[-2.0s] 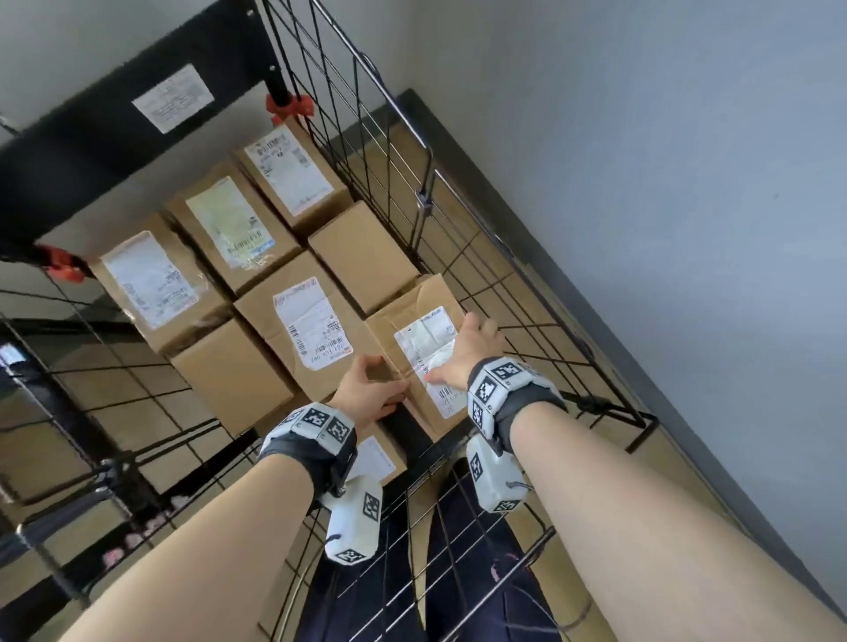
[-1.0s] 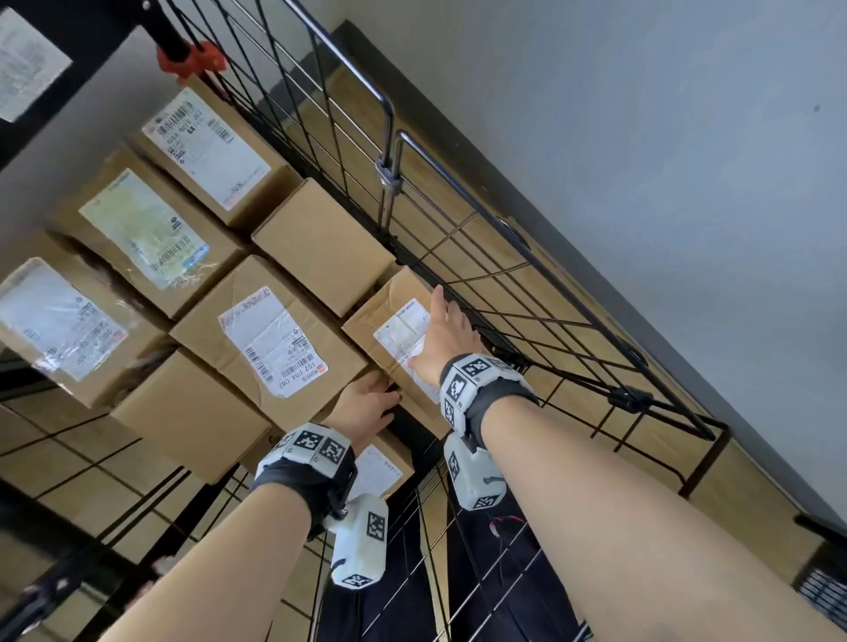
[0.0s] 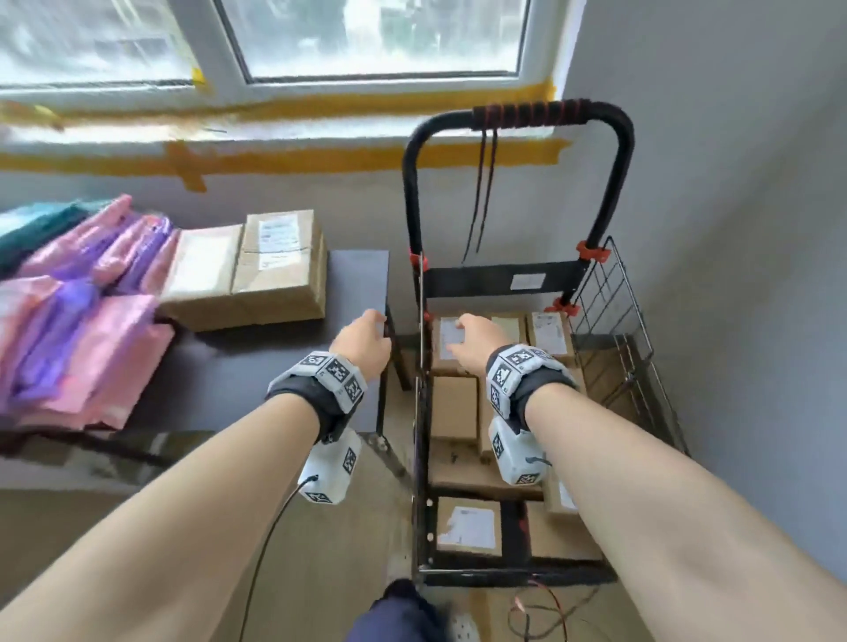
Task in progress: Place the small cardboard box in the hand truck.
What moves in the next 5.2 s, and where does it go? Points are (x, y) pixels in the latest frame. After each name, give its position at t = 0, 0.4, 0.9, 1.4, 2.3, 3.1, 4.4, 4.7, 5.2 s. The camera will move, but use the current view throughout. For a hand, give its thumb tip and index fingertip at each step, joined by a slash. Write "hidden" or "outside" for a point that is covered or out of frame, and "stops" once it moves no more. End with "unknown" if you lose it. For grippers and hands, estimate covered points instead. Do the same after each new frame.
cardboard box with yellow-marked label: (279, 262) (279, 262) (272, 255) (287, 263) (438, 293) (515, 431) (510, 469) (511, 470) (495, 486)
left hand: (384, 336)/(385, 317) (244, 314)/(242, 298) (235, 316)/(234, 305) (248, 318)/(255, 316) (403, 325)/(396, 321) (500, 453)/(475, 411) (485, 474)/(460, 456) (480, 467)/(468, 470) (469, 475)/(447, 484)
right hand: (450, 345)/(455, 332) (319, 309)/(330, 291) (284, 277)/(315, 264) (304, 288)/(327, 278) (463, 345)/(479, 303) (555, 478)/(542, 423) (549, 458)/(547, 429) (542, 451)/(544, 440) (545, 478)/(535, 453)

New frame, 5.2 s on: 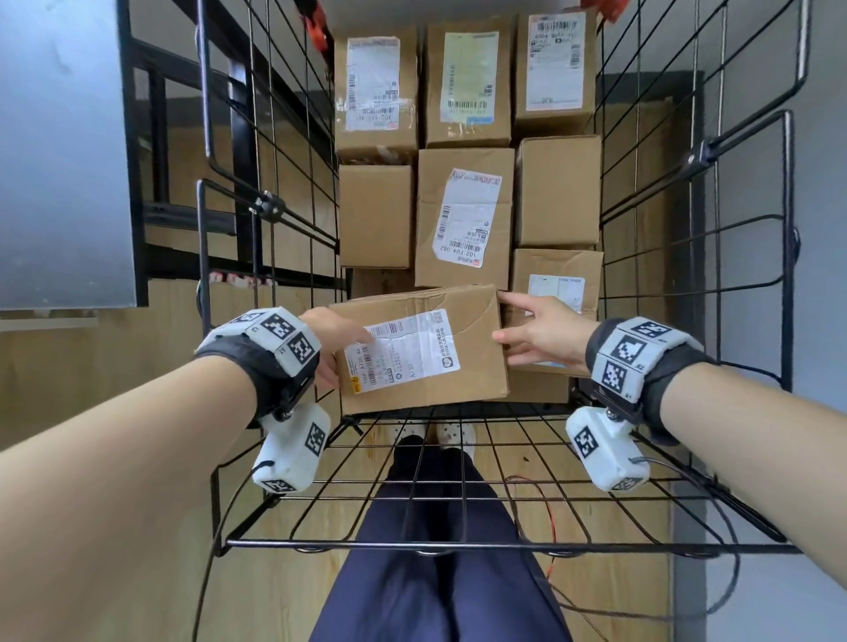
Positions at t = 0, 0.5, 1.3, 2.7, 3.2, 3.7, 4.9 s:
cardboard box with yellow-marked label: (421, 349) (437, 373) (441, 376) hidden hidden (438, 378) (438, 378)
cardboard box with blue-marked label: hidden hidden hidden outside outside outside (425, 188)
left hand: (373, 342)/(347, 349) (393, 362)/(375, 357) (388, 352)/(384, 357) outside outside outside (367, 243)/(339, 175)
right hand: (496, 342)/(491, 297) (504, 366)/(494, 334) (501, 353)/(507, 327) outside outside outside (469, 266)/(504, 196)

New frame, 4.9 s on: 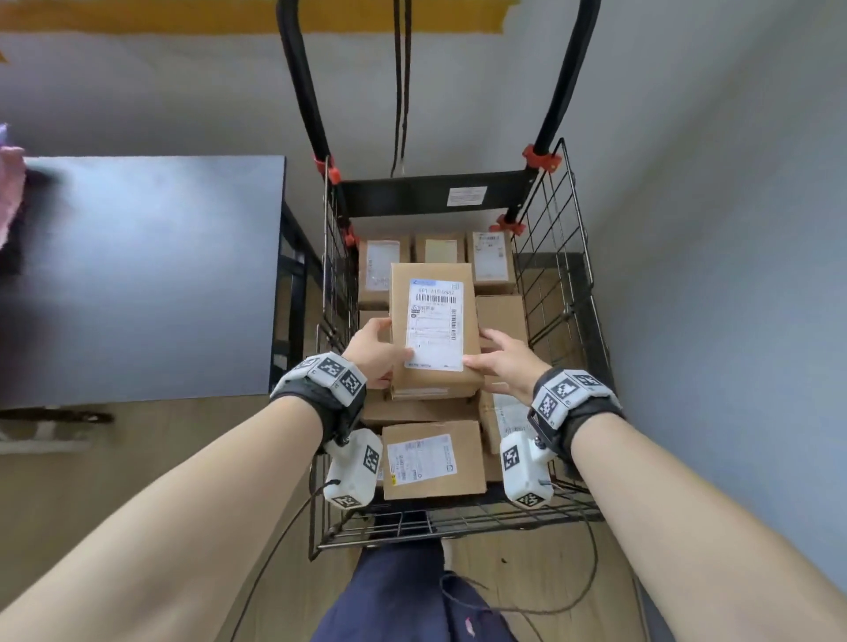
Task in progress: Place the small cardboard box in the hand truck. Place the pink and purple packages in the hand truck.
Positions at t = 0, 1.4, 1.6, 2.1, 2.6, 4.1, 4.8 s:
cardboard box with blue-marked label: (434, 327) (497, 249) stops
left hand: (413, 353)/(392, 321) (475, 271)/(470, 252) (465, 269)/(464, 259) (433, 276)/(439, 264) (297, 335)/(305, 308) outside outside
right hand: (462, 363)/(473, 331) (505, 270)/(530, 251) (506, 270)/(523, 251) (510, 271)/(517, 245) (425, 301)/(412, 253) outside outside

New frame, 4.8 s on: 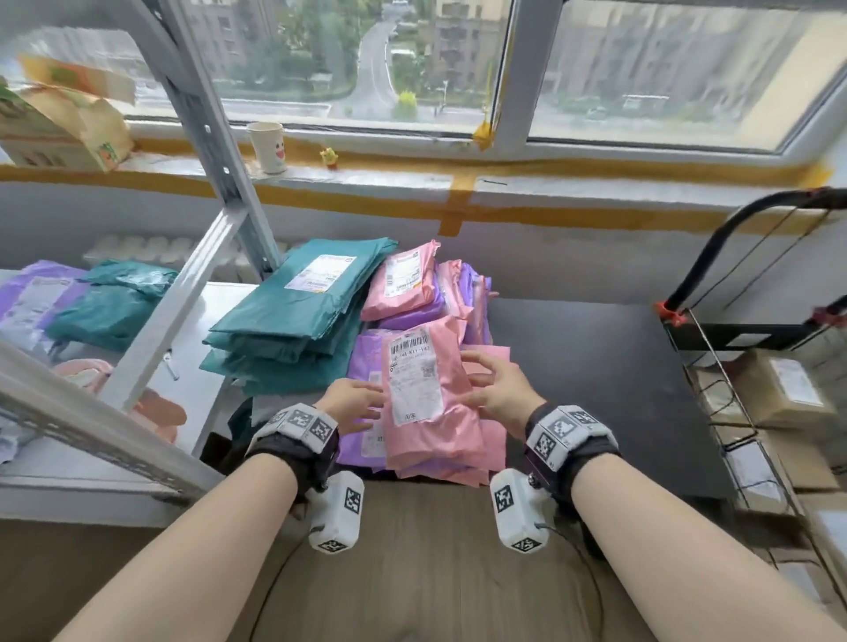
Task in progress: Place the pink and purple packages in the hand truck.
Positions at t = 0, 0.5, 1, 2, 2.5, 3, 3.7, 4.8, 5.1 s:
pink mailer package: (426, 393) (706, 407) outside (781, 489) (768, 480) (808, 468) stops
purple mailer package: (365, 377) (365, 377) (365, 377) (365, 377) (365, 377) (365, 377) (365, 377) (392, 398) (398, 401)
left hand: (387, 405)/(391, 400) (669, 413)/(665, 411) outside (813, 477)/(786, 463) (801, 469)/(777, 455) (819, 436)/(800, 433) (693, 515)/(670, 496) (342, 429)/(329, 414) (350, 415)/(336, 403)
right hand: (458, 407)/(452, 362) (781, 444)/(772, 378) outside outside outside/(833, 458) outside (767, 486)/(733, 457) (431, 397)/(441, 369) (428, 404)/(443, 378)

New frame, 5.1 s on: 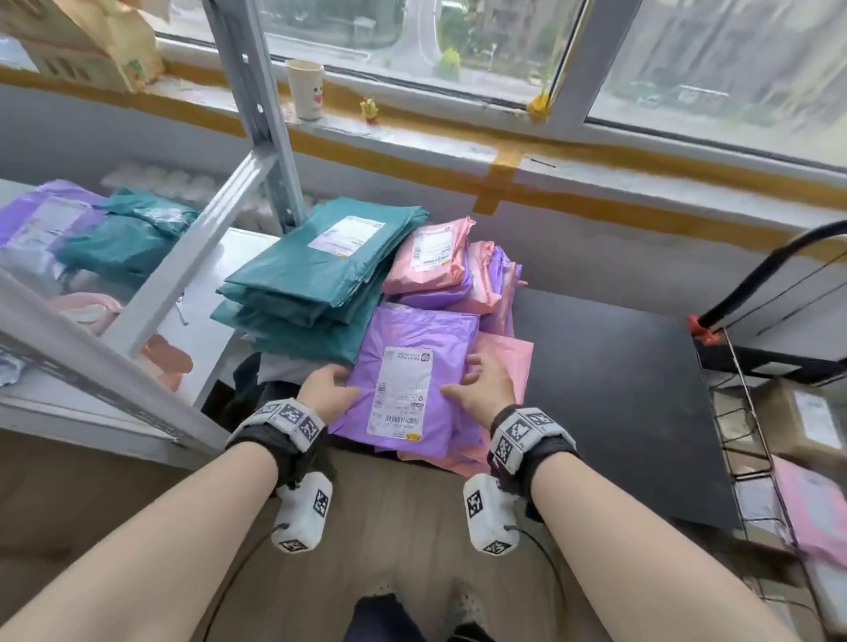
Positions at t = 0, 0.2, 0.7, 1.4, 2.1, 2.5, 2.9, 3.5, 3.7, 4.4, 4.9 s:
purple mailer package: (408, 380) (410, 383) (552, 433) outside (845, 413) (777, 424) (765, 426) (754, 423) (749, 419) stops
left hand: (359, 389)/(345, 374) (359, 392)/(352, 375) (469, 421)/(472, 392) (816, 473)/(818, 446) (784, 408)/(779, 394) (736, 432)/(735, 410) (735, 432)/(724, 427) (729, 439)/(717, 421) (723, 439)/(714, 420) (791, 426)/(788, 415) (821, 444)/(809, 443)
right hand: (442, 390)/(460, 365) (453, 401)/(462, 370) (593, 457)/(592, 410) outside outside (795, 449)/(778, 431) (790, 456)/(769, 436) (764, 451)/(765, 431) (763, 445)/(771, 425) outside/(834, 437) outside

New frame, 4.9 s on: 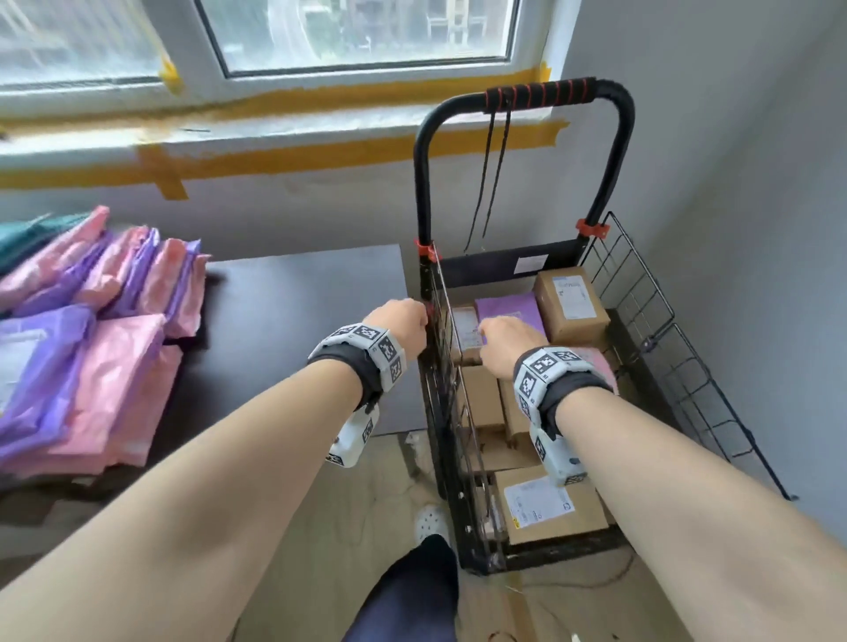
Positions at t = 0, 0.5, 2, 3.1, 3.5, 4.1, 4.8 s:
purple mailer package: (33, 371) (33, 371) (42, 381) (515, 373) (572, 343) (534, 375) (524, 383)
left hand: (415, 322)/(424, 325) (140, 474)/(147, 468) outside (456, 397)/(464, 360) (520, 347)/(526, 333) (508, 380)/(499, 369) (503, 397)/(487, 382)
right hand: (491, 346)/(481, 337) (259, 453)/(259, 431) (44, 412)/(75, 356) (548, 428)/(573, 382) (610, 374)/(619, 343) (569, 386)/(563, 366) (556, 397)/(551, 383)

